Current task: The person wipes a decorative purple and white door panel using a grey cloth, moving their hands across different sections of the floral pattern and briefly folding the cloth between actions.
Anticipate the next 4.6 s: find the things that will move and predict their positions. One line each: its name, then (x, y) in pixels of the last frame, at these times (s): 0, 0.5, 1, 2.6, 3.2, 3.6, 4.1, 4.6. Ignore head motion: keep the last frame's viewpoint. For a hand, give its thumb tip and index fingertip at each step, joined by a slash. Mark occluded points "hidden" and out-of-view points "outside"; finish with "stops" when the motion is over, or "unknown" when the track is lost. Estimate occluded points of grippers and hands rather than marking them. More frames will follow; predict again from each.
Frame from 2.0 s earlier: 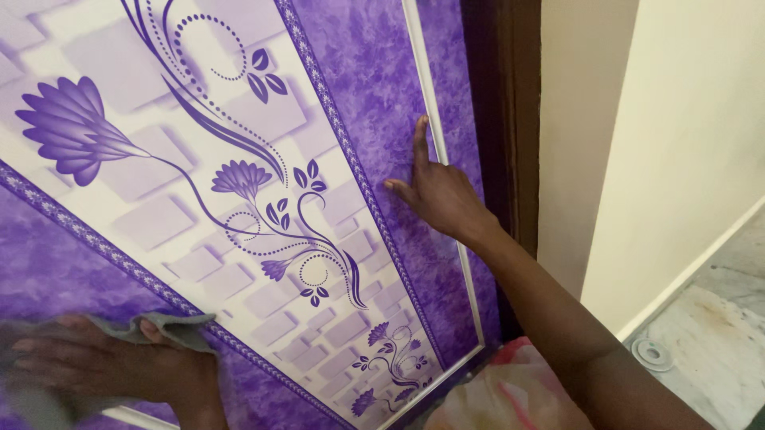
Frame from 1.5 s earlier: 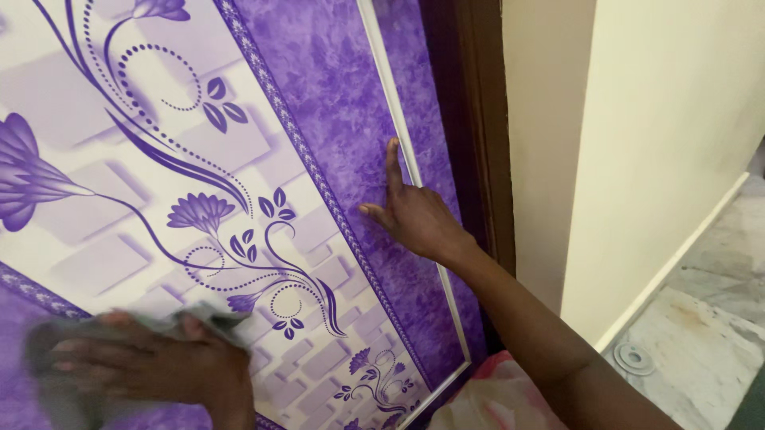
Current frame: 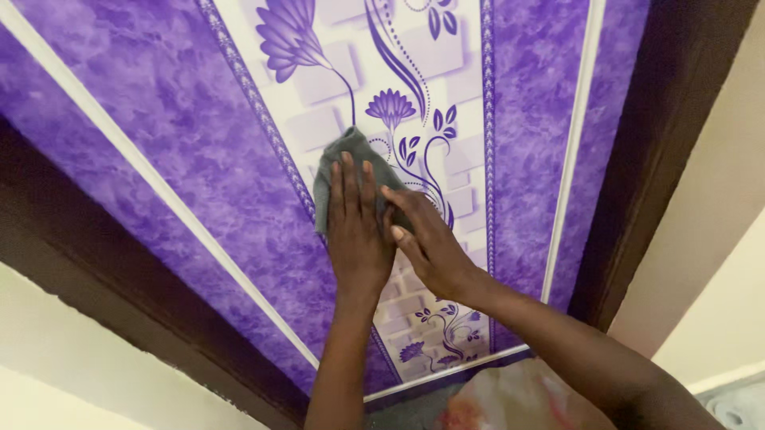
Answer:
grey cloth: (361, 185) (463, 169) (457, 164) hidden (371, 23) (340, 50) (306, 79) (279, 103)
left hand: (386, 205)/(366, 161) (366, 230)/(352, 187) (300, 218)/(260, 184) (283, 213)/(245, 186) (343, 9)/outside unknown
right hand: (396, 232)/(387, 191) (402, 191)/(413, 140) (395, 208)/(404, 186) unknown

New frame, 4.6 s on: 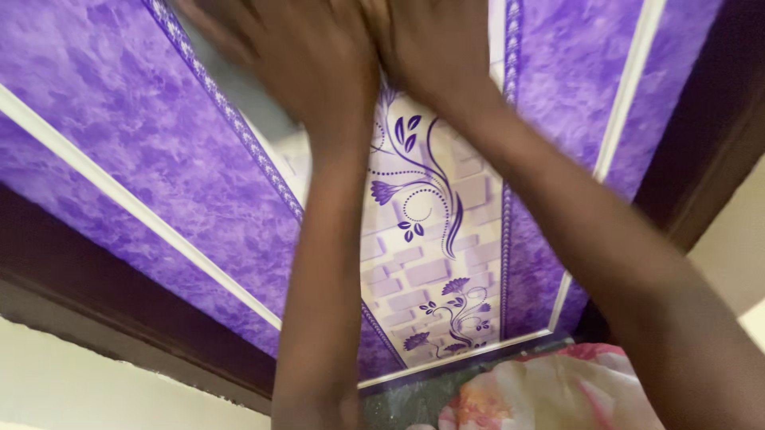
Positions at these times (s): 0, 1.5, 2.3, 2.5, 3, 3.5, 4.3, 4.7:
grey cloth: (257, 78) (397, 212) (473, 218) (482, 253) (425, 265) (452, 246) (437, 256) (447, 213)
left hand: outside (327, 214)/(309, 208) (346, 210)/(316, 189) (429, 230)/(400, 187) (370, 220)/(377, 219) (398, 216)/(419, 197) (397, 215)/(387, 211) (331, 207)/(318, 209)
right hand: (379, 23)/outside (479, 155)/(489, 146) (473, 158)/(480, 123) (441, 201)/(433, 162) (434, 223)/(434, 205) (439, 198)/(442, 186) (435, 208)/(434, 191) (491, 161)/(496, 146)

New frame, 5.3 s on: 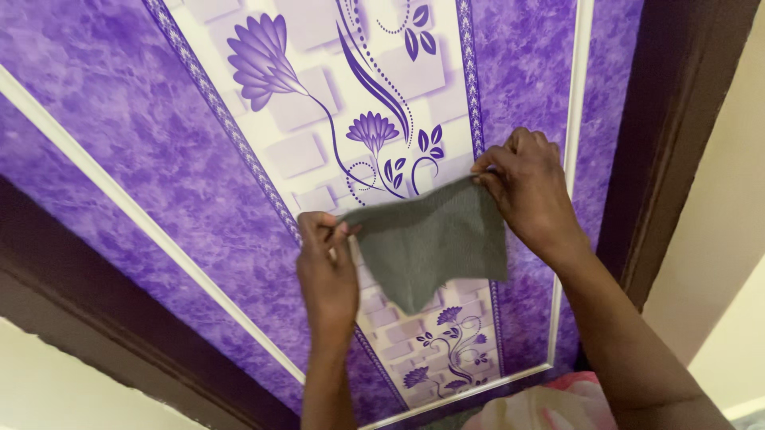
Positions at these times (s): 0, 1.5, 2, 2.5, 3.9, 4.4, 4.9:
grey cloth: (430, 241) (386, 249) (361, 110) (554, 75) (399, 236) (391, 238) (301, 255)
left hand: (339, 225)/(340, 227) (257, 232)/(259, 234) (250, 238)/(231, 228) (260, 239)/(239, 223) (480, 305)/(465, 275) (373, 259)/(343, 242) (323, 233)/(276, 221)
right hand: (475, 178)/(480, 170) (361, 268)/(354, 222) (339, 142)/(338, 55) (500, 81)/(561, 12) (362, 275)/(338, 233) (364, 255)/(348, 213) (396, 248)/(391, 199)

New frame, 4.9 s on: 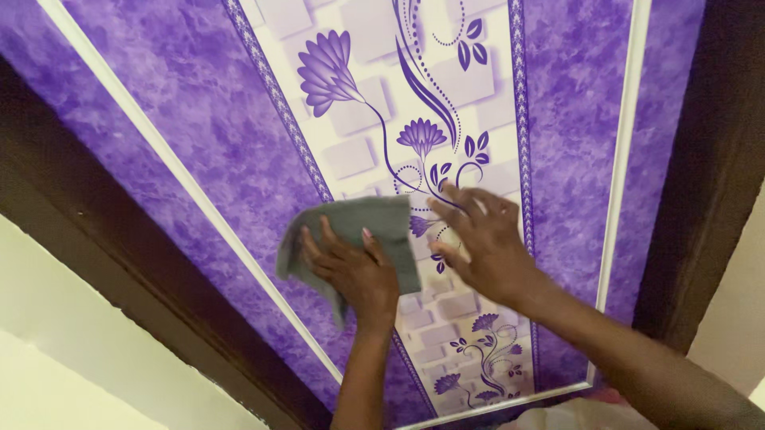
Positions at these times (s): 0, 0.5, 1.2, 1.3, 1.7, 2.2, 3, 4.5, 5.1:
grey cloth: (347, 251) (448, 251) (299, 245) (245, 273) (208, 192) (412, 68) (338, 117) (218, 191) (245, 213)
left hand: (367, 231)/(325, 218) (490, 241)/(463, 210) (323, 231)/(285, 208) (273, 248)/(230, 231) (251, 162)/(198, 137) (511, 10)/outside (365, 90)/(330, 59) (253, 176)/(221, 140) (274, 189)/(234, 177)
right hand: (437, 249)/(435, 202) (539, 160)/(549, 118) (515, 171)/(532, 127) (511, 172)/(523, 125) (577, 151)/(572, 115) (757, 87)/(732, 56) (646, 141)/(661, 97) (626, 143)/(654, 101) (627, 143)/(657, 102)

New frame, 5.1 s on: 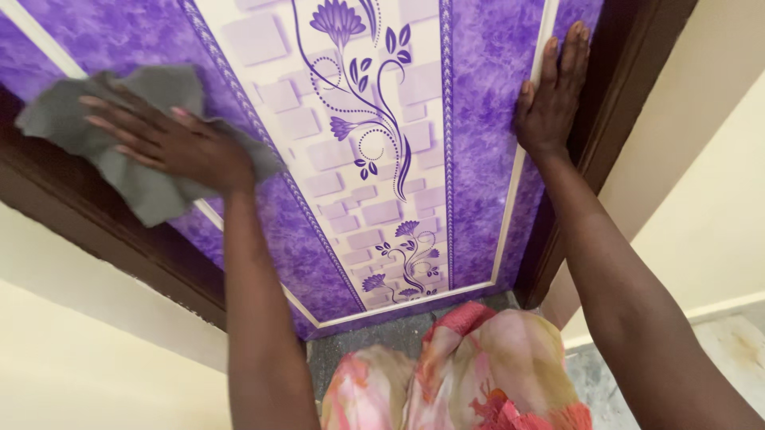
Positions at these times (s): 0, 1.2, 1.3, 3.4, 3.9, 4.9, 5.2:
grey cloth: (141, 137) (403, 88) (429, 101) hidden (228, 28) (255, 97) (441, 198)
left hand: (173, 112)/(121, 95) (442, 72)/(414, 35) (468, 89)/(449, 51) unknown
right hand: (528, 80)/(554, 40) (523, 85)/(548, 47) (522, 86)/(544, 49) (515, 68)/(554, 24) (518, 60)/(554, 17) (554, 209)/(555, 174) (526, 206)/(543, 179)

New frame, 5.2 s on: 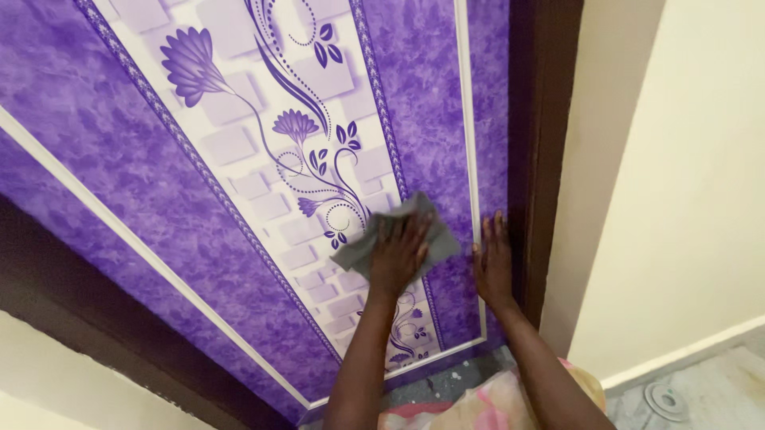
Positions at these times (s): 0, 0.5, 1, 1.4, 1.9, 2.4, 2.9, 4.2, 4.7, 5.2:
grey cloth: (398, 242) (261, 302) (271, 297) (395, 273) (262, 282) (288, 288) (385, 267) (298, 267) (381, 264) (255, 290)
left hand: (425, 243)/(422, 215) (290, 287)/(254, 264) (290, 268)/(244, 281) (427, 287)/(420, 251) (290, 272)/(246, 251) (331, 272)/(266, 275) (414, 281)/(410, 244) (343, 264)/(302, 236) (412, 264)/(406, 235) (274, 277)/(227, 271)
right hand: (476, 245)/(489, 218) (471, 257)/(480, 230) (453, 252)/(482, 231) (456, 250)/(483, 230) (450, 248)/(478, 229) (446, 248)/(475, 227) (449, 244)/(478, 224) (447, 244)/(483, 222) (459, 246)/(494, 220) (450, 253)/(484, 226)

